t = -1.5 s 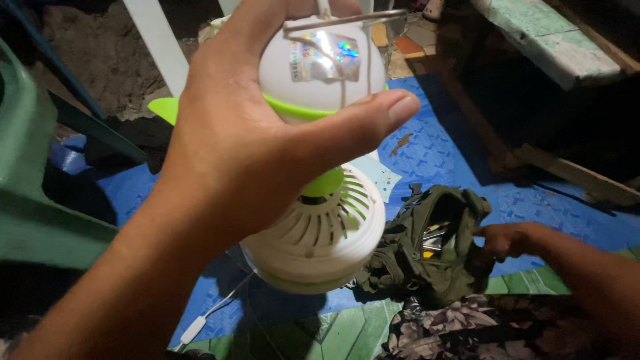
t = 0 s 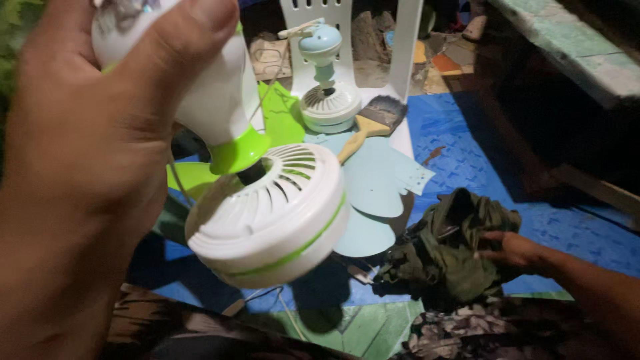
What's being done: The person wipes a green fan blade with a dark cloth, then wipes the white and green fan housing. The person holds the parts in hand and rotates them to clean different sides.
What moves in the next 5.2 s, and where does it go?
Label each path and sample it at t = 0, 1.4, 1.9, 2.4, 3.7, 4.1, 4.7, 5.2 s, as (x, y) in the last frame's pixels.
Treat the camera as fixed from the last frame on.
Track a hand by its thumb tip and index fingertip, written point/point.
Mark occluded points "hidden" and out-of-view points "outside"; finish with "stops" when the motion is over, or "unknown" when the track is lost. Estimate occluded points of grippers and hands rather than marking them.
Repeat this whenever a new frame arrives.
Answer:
white and green fan housing: (232, 140) (512, 312) (407, 237) (259, 171) (305, 170) (303, 182) (314, 165) (324, 213)
olive green tool bag: (450, 250) hidden (501, 243) (447, 247) (458, 245) (456, 243) (488, 226) (490, 222)
left hand: (207, 26)/outside outside/(577, 219) (490, 277)/(477, 135) (318, 94)/(287, 24) (365, 109)/(340, 34) (375, 109)/(345, 36) (378, 96)/(343, 16) (395, 145)/(326, 51)
right hand: (476, 251)/(483, 240) (492, 259)/(495, 267) (481, 238)/(484, 249) (476, 228)/(483, 238) (491, 227)/(500, 231) (491, 257)/(474, 217) (508, 192)/(520, 191) (483, 219)/(492, 218)

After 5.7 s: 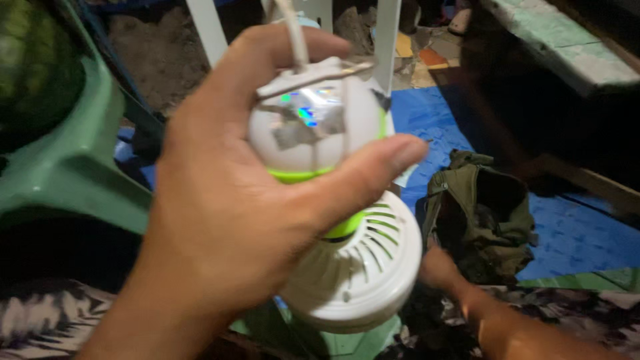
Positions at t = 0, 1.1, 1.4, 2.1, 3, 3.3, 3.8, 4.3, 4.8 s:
white and green fan housing: (335, 205) (452, 206) (447, 205) (434, 195) (307, 150) (306, 151) (344, 161) (327, 166) (335, 139)
olive green tool bag: (480, 218) (526, 231) (540, 235) (507, 245) (470, 244) (471, 243) (488, 240) (501, 238) (503, 207)
left hand: (406, 155)/(351, 65) (549, 232)/(486, 90) (565, 217)/(493, 71) (554, 191)/(493, 46) (396, 121)/outside (364, 135)/(312, 48) (391, 146)/(329, 65) (365, 160)/(282, 65) (492, 281)/(493, 262)
right hand: (415, 255)/(422, 238) (452, 220)/(457, 208) (420, 229)/(417, 213) (466, 227)/(470, 232) (429, 233)/(411, 216) (432, 233)/(418, 227) (431, 229)/(421, 221) (429, 224)/(422, 219) (435, 214)/(436, 210)

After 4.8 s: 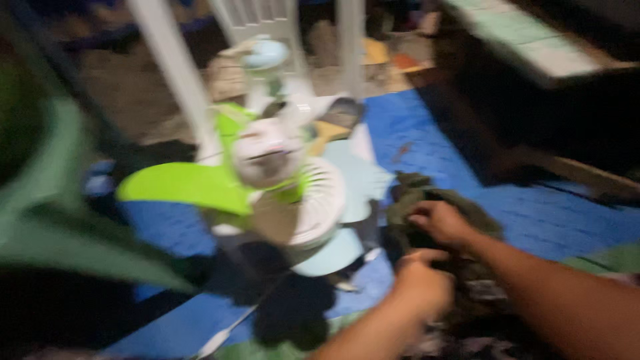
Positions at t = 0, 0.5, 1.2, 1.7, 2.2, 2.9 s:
olive green tool bag: (445, 230) (435, 233) (456, 233) (449, 235) (447, 250) (445, 234)
left hand: (465, 286)/(465, 266) (404, 228)/(399, 208) (398, 202)/(397, 199) (405, 255)/(391, 244) (412, 253)/(403, 247) (390, 222)/(388, 222)
right hand: (410, 220)/(411, 215) (423, 245)/(428, 236) (461, 233)/(460, 229) (473, 223)/(485, 230) (441, 262)/(430, 247) (429, 274)/(433, 276)

